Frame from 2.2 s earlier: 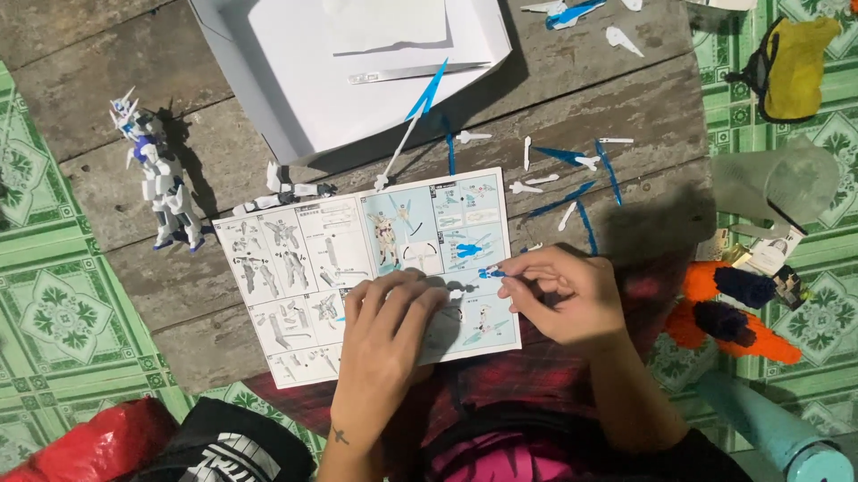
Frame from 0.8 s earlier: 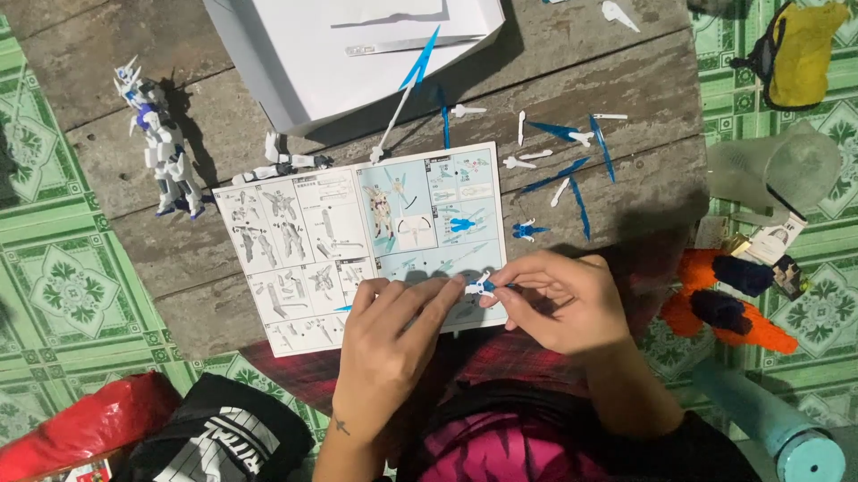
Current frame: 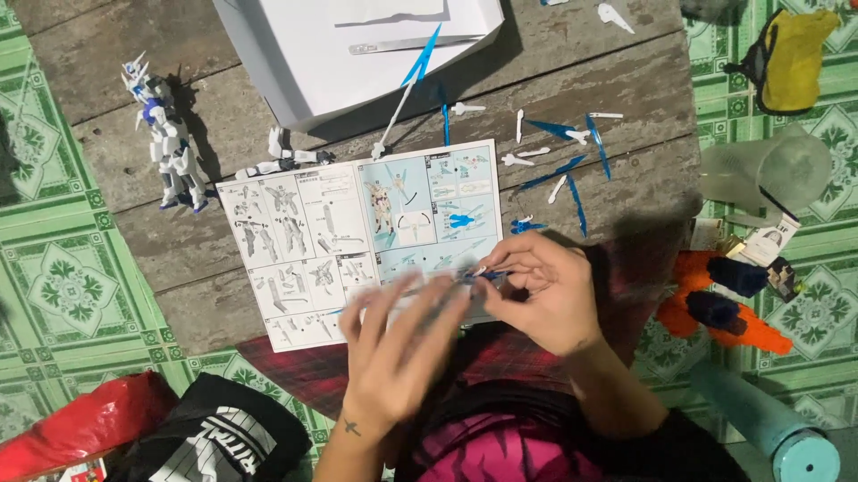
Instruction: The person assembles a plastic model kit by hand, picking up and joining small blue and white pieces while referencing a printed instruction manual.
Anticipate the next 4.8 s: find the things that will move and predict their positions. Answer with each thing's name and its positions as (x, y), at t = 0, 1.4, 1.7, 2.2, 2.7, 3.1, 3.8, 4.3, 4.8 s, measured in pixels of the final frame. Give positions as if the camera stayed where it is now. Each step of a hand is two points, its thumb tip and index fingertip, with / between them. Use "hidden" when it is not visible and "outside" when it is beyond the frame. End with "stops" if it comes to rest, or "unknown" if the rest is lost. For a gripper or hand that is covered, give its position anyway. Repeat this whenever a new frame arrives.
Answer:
white spear with blue forked tip: (335, 312) (351, 310) (339, 310) (346, 302) (349, 311) (347, 317) (343, 326) (347, 329) (348, 322)
small blue and white connector piece: (485, 274) (430, 294) (417, 287) (420, 280) (427, 289) (426, 293) (425, 301) (435, 309) (431, 307)
small translucent blue cover piece: (461, 221) (461, 221) (460, 224) (449, 273) (424, 297) (421, 300) (420, 308) (430, 314) (428, 312)
left hand: (460, 312)/(463, 288) (413, 304)/(409, 292) (402, 301)/(397, 290) (403, 295)/(399, 281) (413, 297)/(411, 291) (415, 303)/(414, 293) (415, 308)/(413, 302) (432, 316)/(417, 304) (426, 316)/(413, 313)
right hand: (478, 296)/(491, 264) (479, 234)/(469, 205) (471, 235)/(466, 217) (471, 276)/(464, 264) (447, 301)/(435, 300) (467, 308)/(435, 303) (466, 317)/(436, 307) (456, 320)/(441, 313) (446, 313)/(431, 309)

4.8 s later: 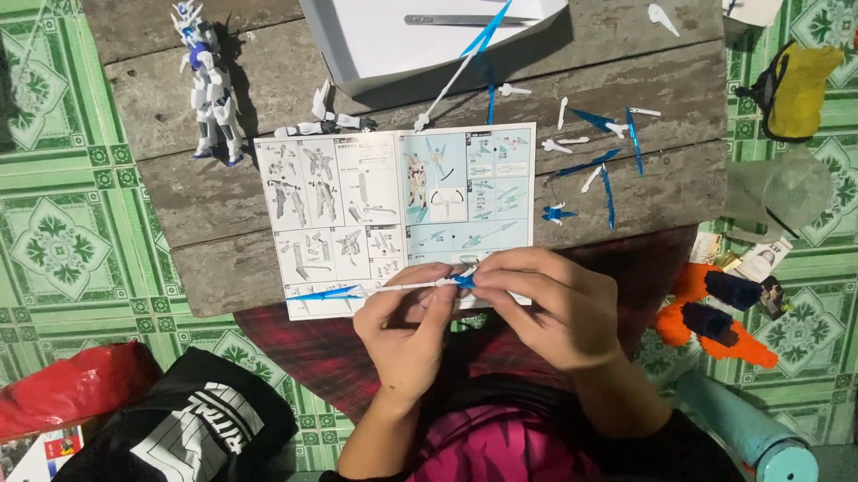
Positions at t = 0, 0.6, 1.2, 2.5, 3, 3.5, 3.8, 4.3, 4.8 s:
white spear with blue forked tip: (379, 288) (379, 291) (383, 308) (374, 330) (381, 331) (387, 328) (419, 291) (423, 300) (421, 333)
small blue and white connector piece: (464, 278) (462, 283) (465, 286) (465, 327) (466, 326) (472, 320) (495, 291) (503, 298) (501, 315)
left hand: (455, 290)/(442, 286) (441, 297)/(441, 279) (460, 300)/(446, 283) (468, 323)/(444, 322) (485, 344)/(463, 299) (486, 319)/(481, 314) (508, 323)/(484, 268) (489, 306)/(476, 290) (498, 329)/(494, 304)
right hand: (481, 284)/(470, 276) (475, 294)/(482, 280) (477, 293)/(488, 282) (476, 324)/(492, 322) (477, 326)/(501, 313) (490, 323)/(505, 315) (512, 304)/(522, 286) (513, 313)/(523, 291) (509, 323)/(519, 306)

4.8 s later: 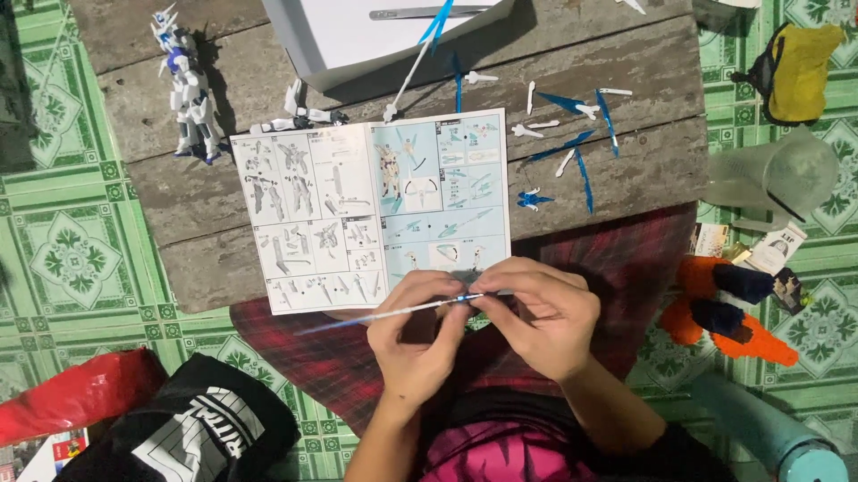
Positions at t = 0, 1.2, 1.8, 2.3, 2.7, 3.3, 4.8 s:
white spear with blue forked tip: (386, 315) (386, 327) (383, 338) (388, 342) (390, 326) (358, 219) (357, 201)
small blue and white connector piece: (466, 297) (469, 312) (478, 322) (471, 329) (470, 317) (428, 229) (424, 222)
small blue and white connector piece: (532, 199) (532, 199) (532, 199) (532, 199) (532, 199) (532, 199) (445, 252)
left hand: (466, 313)/(459, 285) (455, 320)/(443, 314) (461, 329)/(447, 323) (472, 330)/(458, 329) (469, 321)/(457, 313) (383, 229)/(383, 221) (432, 285)/(426, 263)
right hand: (477, 306)/(482, 286) (481, 316)/(483, 300) (482, 337)/(493, 307) (478, 329)/(482, 321) (476, 319)/(479, 309) (525, 209)/(517, 190) (443, 266)/(441, 256)

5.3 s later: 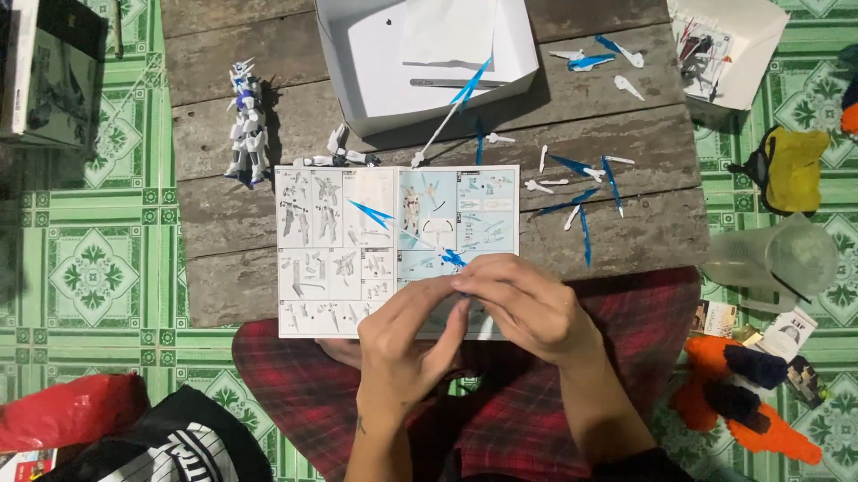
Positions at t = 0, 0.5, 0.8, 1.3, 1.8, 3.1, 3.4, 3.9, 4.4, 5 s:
white spear with blue forked tip: (449, 115) (449, 115) (449, 115) (449, 115) (449, 115) (409, 241) (412, 240) (416, 246) stops
small blue and white connector piece: (461, 290) (460, 287) (459, 286) (502, 250) (491, 241) (489, 252) (488, 253) (490, 254) stops
left hand: (465, 309)/(458, 280) (451, 299)/(449, 278) (437, 263)/(433, 247) (444, 246)/(444, 223) (415, 189)/(412, 175) (464, 253)/(459, 259) (469, 255)/(463, 259) (472, 261)/(467, 265) stops
right hand: (474, 295)/(461, 282) (460, 300)/(446, 285) (482, 302)/(466, 287) (509, 247)/(467, 229) (488, 248)/(486, 230) (490, 256)/(487, 249) (487, 259)/(484, 250) (490, 255)/(485, 250) (500, 257)/(485, 253) (512, 252)/(487, 255)

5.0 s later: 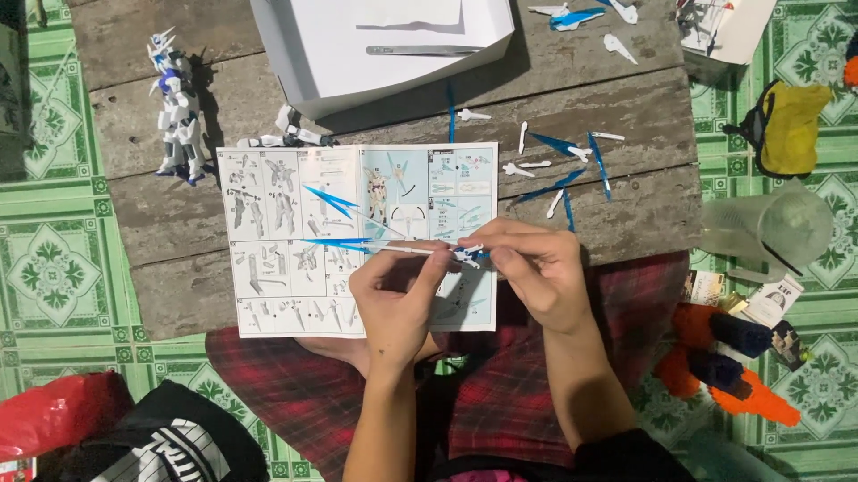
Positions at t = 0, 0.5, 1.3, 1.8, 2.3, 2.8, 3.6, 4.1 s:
small blue and white connector piece: (472, 253) (471, 253) (469, 254) (467, 247) (460, 239) stops
left hand: (449, 255)/(441, 255) (448, 254)/(440, 256) (450, 255)/(443, 259) (444, 241)/(441, 247) (432, 234)/(431, 238) (434, 231)/(433, 235) (449, 238)/(444, 239) (451, 247)/(440, 245)
right hand: (492, 246)/(465, 248) (495, 254)/(466, 245) (478, 259)/(463, 248) (515, 236)/(493, 205) (514, 224)/(527, 214) (476, 240)/(485, 235) (470, 233)/(478, 232) (468, 236)/(481, 234)

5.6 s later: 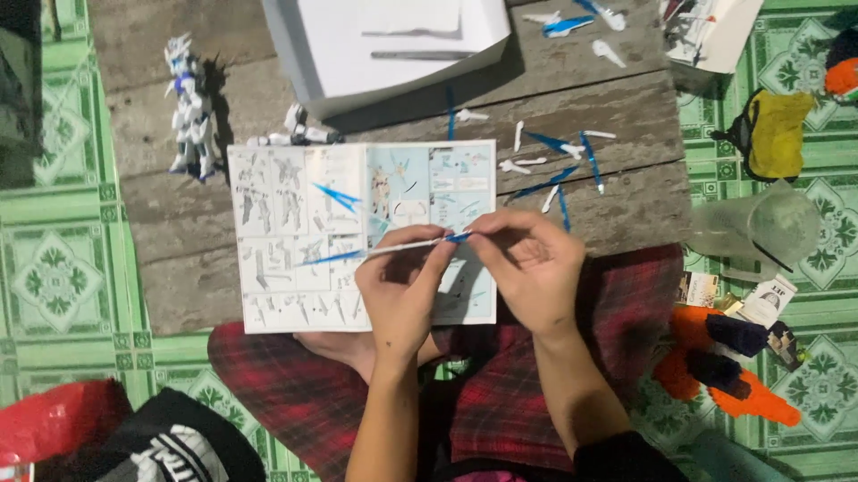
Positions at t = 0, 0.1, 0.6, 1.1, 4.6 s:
white spear with blue forked tip: (383, 250) (385, 248) (393, 248) (429, 339) (382, 178)
small blue and white connector piece: (459, 237) (462, 237) (479, 252) (501, 310) (448, 193)
left hand: (453, 244)/(440, 236) (453, 245)/(441, 240) (458, 254)/(446, 256) (458, 352)/(463, 316) outside
right hand: (472, 234)/(480, 225) (473, 235)/(483, 231) (479, 260)/(486, 232) (505, 326)/(500, 293) (455, 202)/(454, 186)

